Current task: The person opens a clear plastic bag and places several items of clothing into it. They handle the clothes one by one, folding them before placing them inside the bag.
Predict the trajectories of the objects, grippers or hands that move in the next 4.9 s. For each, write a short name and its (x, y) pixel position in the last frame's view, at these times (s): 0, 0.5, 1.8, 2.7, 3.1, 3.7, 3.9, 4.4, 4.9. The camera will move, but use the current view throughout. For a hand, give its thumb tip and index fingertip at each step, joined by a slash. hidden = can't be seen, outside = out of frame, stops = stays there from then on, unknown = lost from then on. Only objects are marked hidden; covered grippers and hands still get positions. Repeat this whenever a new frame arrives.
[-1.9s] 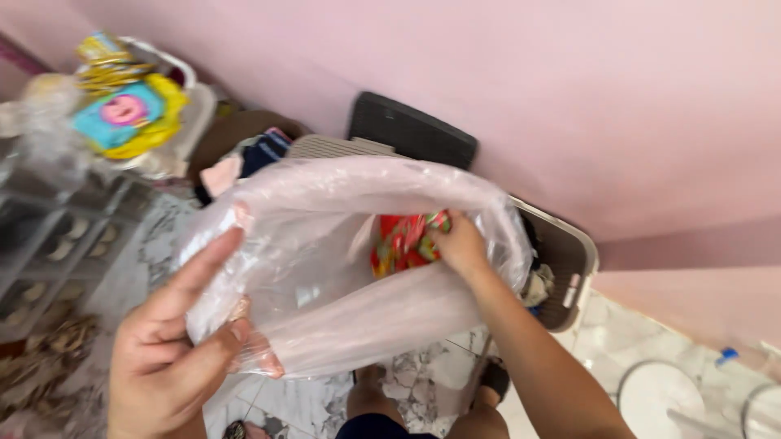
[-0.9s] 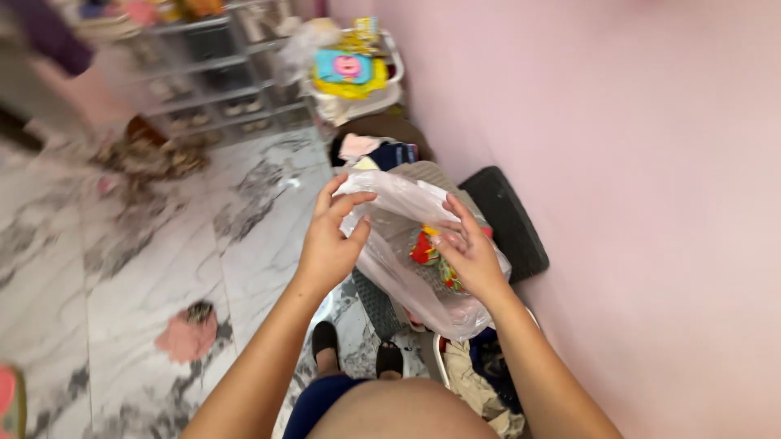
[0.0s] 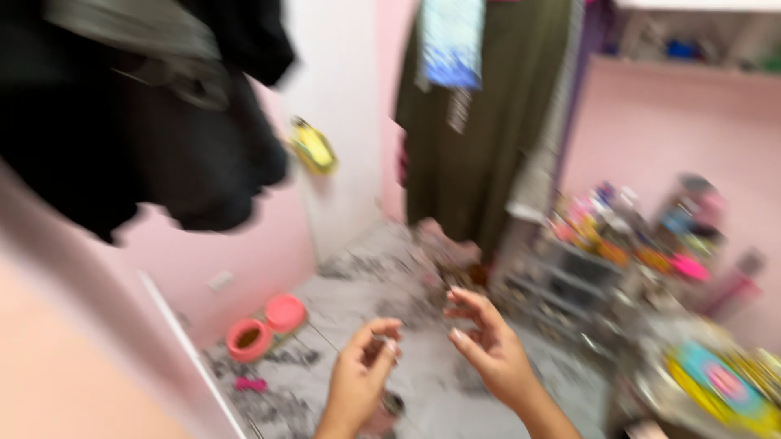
bundle of dark clothes: (146, 98) (146, 98) outside outside outside outside outside (203, 80) (263, 152)
black shorts with white pocket: hidden hidden hidden hidden hidden hidden hidden outside (267, 167)
left hand: (393, 347)/(396, 328) (321, 301)/(320, 283) outside unknown
right hand: (454, 337)/(453, 296) (371, 286)/(358, 248) outside outside outside outside outside (322, 126)/(327, 45) (345, 207)/(325, 154)

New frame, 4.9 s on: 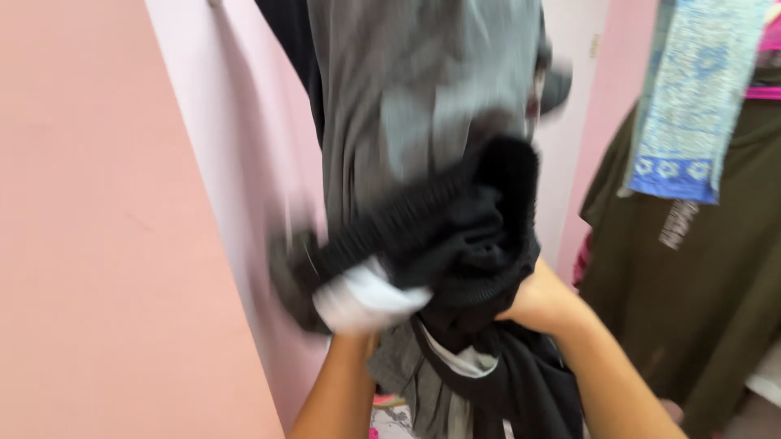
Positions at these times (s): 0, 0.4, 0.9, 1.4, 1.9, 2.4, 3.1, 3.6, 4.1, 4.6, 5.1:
bundle of dark clothes: (427, 232) (475, 347) outside outside outside hidden hidden hidden hidden hidden hidden
black shorts with white pocket: (421, 250) outside hidden hidden hidden hidden hidden hidden hidden hidden hidden
black shirt: hidden (448, 314) (573, 421) outside outside hidden hidden hidden hidden hidden hidden
left hand: (408, 233)/(419, 214) (473, 309)/(487, 292) (585, 382)/(600, 371) outside outside unknown
right hand: (481, 310)/(475, 251) (523, 390)/(529, 343) outside outside outside unknown

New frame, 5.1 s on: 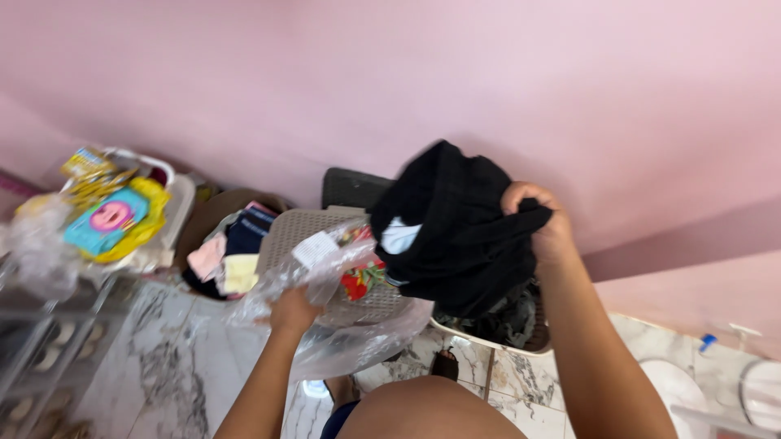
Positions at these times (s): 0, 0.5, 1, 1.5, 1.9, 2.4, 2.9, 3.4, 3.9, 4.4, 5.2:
clear plastic bag: (336, 305) (344, 317) (334, 283) (348, 269) (348, 271) (348, 273) (352, 260) (328, 277) stops
black shorts with white pocket: (454, 229) (393, 214) (360, 267) (328, 262) (338, 272) stops
gray garment: (476, 281) (476, 281) (476, 281) (476, 281) (476, 281) (470, 275) (491, 263) (553, 202) (513, 227) (477, 210) (397, 212)
left hand: (326, 312)/(308, 284) (319, 260)/(307, 220) (256, 263)/(254, 246) (298, 267)/(270, 244) (276, 271)/(290, 247) (281, 270)/(295, 256) (312, 241)/(308, 219) (478, 287)/(454, 229) (473, 204)/(491, 187) (399, 222)/(406, 211) (379, 270)/(356, 206)
right hand: (514, 205)/(517, 214) (471, 200)/(471, 209) (395, 252)/(379, 238) (342, 298)/(331, 282) (465, 242)/(467, 233) (457, 277)/(462, 267) (511, 255)/(513, 241) (622, 205)/(678, 158) (532, 284)/(593, 205) (548, 188)/(528, 174) (422, 227)/(413, 207)

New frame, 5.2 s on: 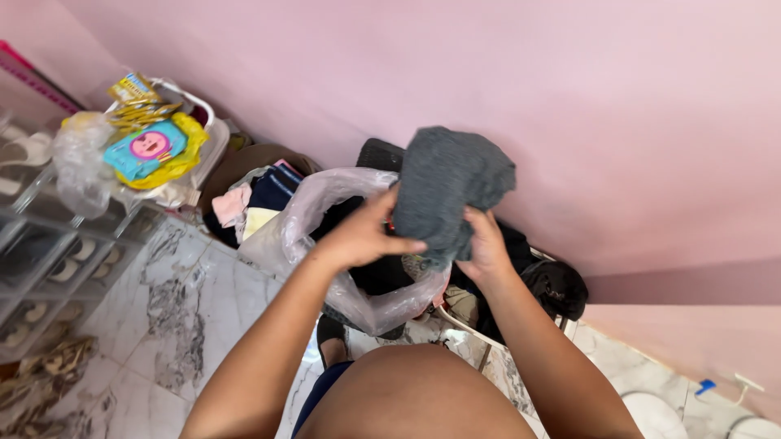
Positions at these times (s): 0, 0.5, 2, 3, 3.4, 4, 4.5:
clear plastic bag: (348, 250) (366, 248) (424, 226) (381, 233) (383, 241) (415, 243) (382, 245)
gray garment: (449, 189) (414, 247) hidden (348, 210) (339, 218) stops
black shirt: (512, 250) (512, 250) (512, 250) (512, 250) (512, 250) (512, 250) (533, 229)
left hand: (418, 243)/(405, 177) (324, 228)/(316, 192) (358, 220)/(384, 159) (302, 218)/(336, 184) (296, 205)/(317, 173) (398, 239)/(384, 222) (313, 242)/(304, 217)
right hand: (466, 210)/(458, 189) (424, 247)/(429, 230) (342, 269)/(328, 249) (331, 256)/(321, 236) (363, 243)/(350, 227) (465, 278)/(454, 243) (505, 270)/(520, 229)

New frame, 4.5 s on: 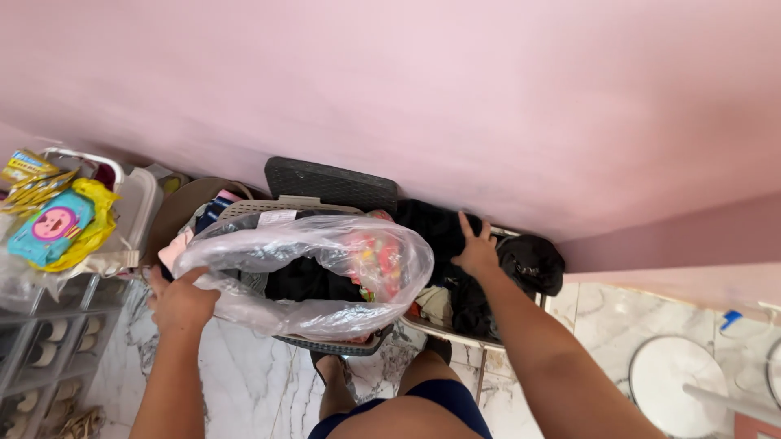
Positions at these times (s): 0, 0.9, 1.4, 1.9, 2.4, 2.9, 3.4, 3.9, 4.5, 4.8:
clear plastic bag: (305, 274) (221, 341) stops
black shirt: (437, 234) (485, 257) (472, 258) (446, 320) (501, 296) (525, 371) (709, 277) (404, 166) (458, 197) (446, 216)
left hand: (216, 296)/(203, 271) (360, 278)/(370, 245) (373, 216)/(371, 165) (588, 245)/(621, 202) (445, 203)/(454, 184) (769, 332)/outside unknown
right hand: (455, 264)/(462, 214) (573, 231)/(576, 218) (649, 215)/(672, 210) (478, 322)/(618, 218) (656, 333)/(704, 299) (768, 302)/outside (382, 325)/(419, 246) (527, 274)/(599, 214) (478, 187)/(521, 82) (511, 207)/(539, 131)

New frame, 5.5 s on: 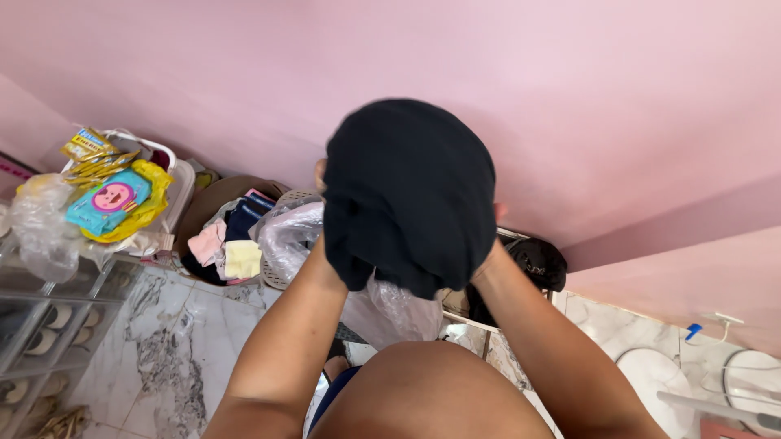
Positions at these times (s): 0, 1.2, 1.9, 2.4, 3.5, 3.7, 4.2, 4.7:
clear plastic bag: (348, 278) (366, 246) (381, 241) (371, 240) (367, 234) stops
black shirt: (409, 195) (428, 231) (375, 241) (352, 239) (349, 213) stops
charcoal garment with logo: (537, 265) (537, 265) (537, 265) (537, 265) (537, 265) (574, 238) (586, 239) (755, 195)
left hand: (383, 182)/(412, 140) (316, 227)/(346, 195) (316, 222)/(347, 189) (298, 201)/(321, 173) (339, 198)/(353, 180) (377, 221)/(388, 208) (420, 225)/(429, 218) (459, 239)/(460, 248)
right hand: (428, 211)/(426, 177) (447, 221)/(434, 225) (335, 268)/(327, 247) (329, 235)/(321, 213) (512, 273)/(513, 263) (515, 257)/(514, 256) (524, 256)/(516, 262) (609, 281)/(585, 238)

